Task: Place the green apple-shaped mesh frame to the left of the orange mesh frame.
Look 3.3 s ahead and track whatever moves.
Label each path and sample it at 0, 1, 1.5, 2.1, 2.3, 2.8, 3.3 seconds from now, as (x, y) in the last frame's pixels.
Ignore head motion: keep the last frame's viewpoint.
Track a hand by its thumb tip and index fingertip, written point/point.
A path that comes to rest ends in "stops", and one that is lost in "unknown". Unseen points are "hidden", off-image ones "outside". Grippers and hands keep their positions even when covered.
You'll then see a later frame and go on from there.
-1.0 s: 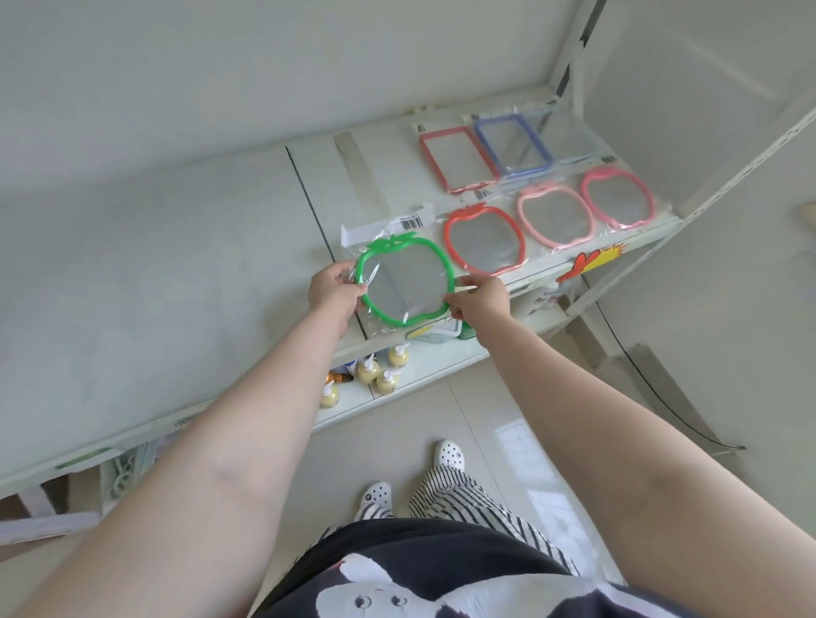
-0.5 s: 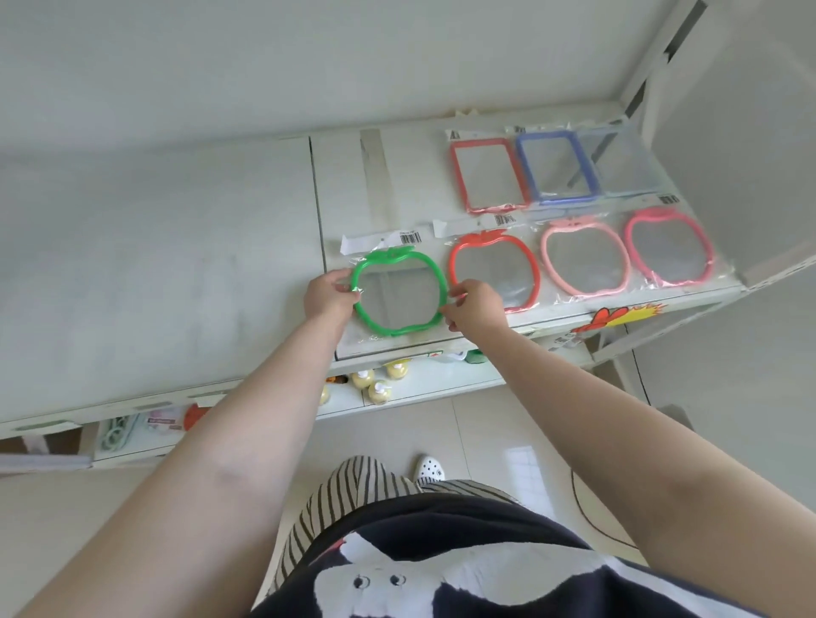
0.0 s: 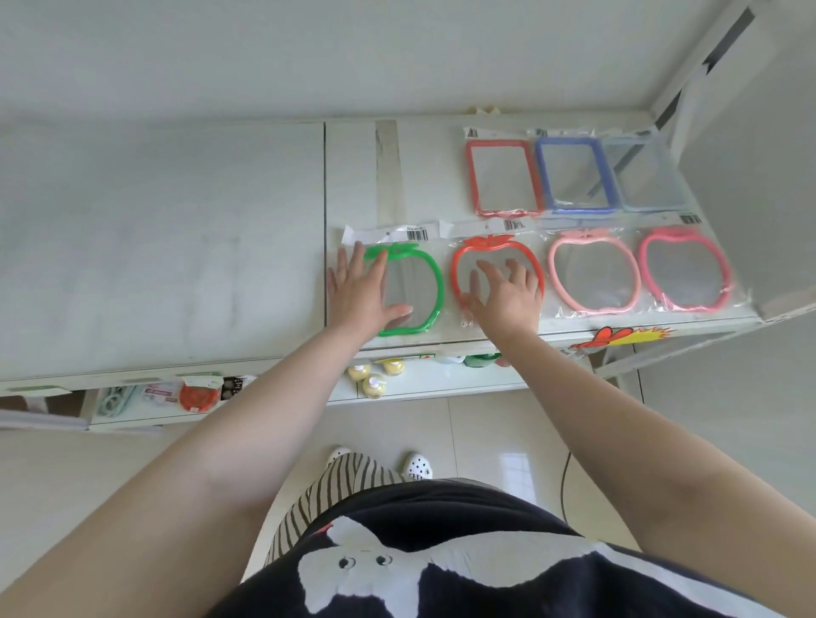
left hand: (407, 306)/(380, 249) (447, 275)/(431, 235) (544, 265)/(520, 231) (559, 268)/(542, 229) (594, 284)/(580, 241) (594, 293)/(586, 248) (594, 283)/(587, 241)
right hand: (469, 290)/(482, 263) (525, 272)/(543, 248) (582, 286)/(591, 250) (622, 270)/(634, 237) (654, 269)/(658, 250) (665, 272)/(660, 248) (664, 274)/(663, 252)

